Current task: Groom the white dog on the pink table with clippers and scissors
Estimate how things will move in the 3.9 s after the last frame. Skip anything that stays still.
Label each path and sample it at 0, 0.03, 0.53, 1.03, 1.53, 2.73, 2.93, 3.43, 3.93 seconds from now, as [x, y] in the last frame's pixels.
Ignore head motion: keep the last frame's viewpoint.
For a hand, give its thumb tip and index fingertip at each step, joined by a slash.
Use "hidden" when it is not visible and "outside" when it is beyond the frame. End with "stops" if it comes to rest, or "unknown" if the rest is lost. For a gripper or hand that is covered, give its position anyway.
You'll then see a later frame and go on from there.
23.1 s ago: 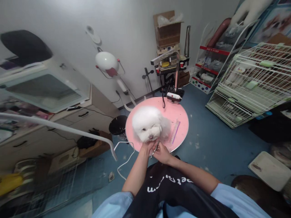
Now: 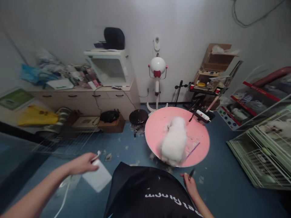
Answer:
metal grooming scissors: [189, 171] [189, 171] [185, 168] [189, 174] [193, 180] [190, 178] [189, 178] [192, 176] [189, 175]
white power bank: [97, 175] [96, 172] [165, 170] [177, 186] [175, 178] [163, 178] [163, 179] [166, 177] [164, 179]
white charging cable: [65, 197] [65, 201] outside [88, 200] outside outside outside outside outside
left hand: [100, 170]/[96, 169] [99, 166]/[96, 166] [155, 172]/[155, 169] [154, 174]/[157, 173] [153, 212]/[156, 203] [139, 194]/[143, 191] [139, 194]/[144, 193] [141, 194]/[145, 188] [144, 193]/[147, 185]

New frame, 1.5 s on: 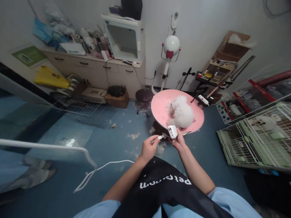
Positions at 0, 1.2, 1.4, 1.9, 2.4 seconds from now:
metal grooming scissors: [186, 133] [184, 129] [184, 129] [186, 127] [184, 126]
white power bank: [172, 131] [165, 128] stops
white charging cable: [111, 162] [98, 141] [97, 142] [100, 140] [105, 131]
left hand: [158, 138]/[160, 137] [148, 132]/[151, 131] [148, 131]/[151, 132] [151, 130]/[153, 128] [153, 129]/[155, 127]

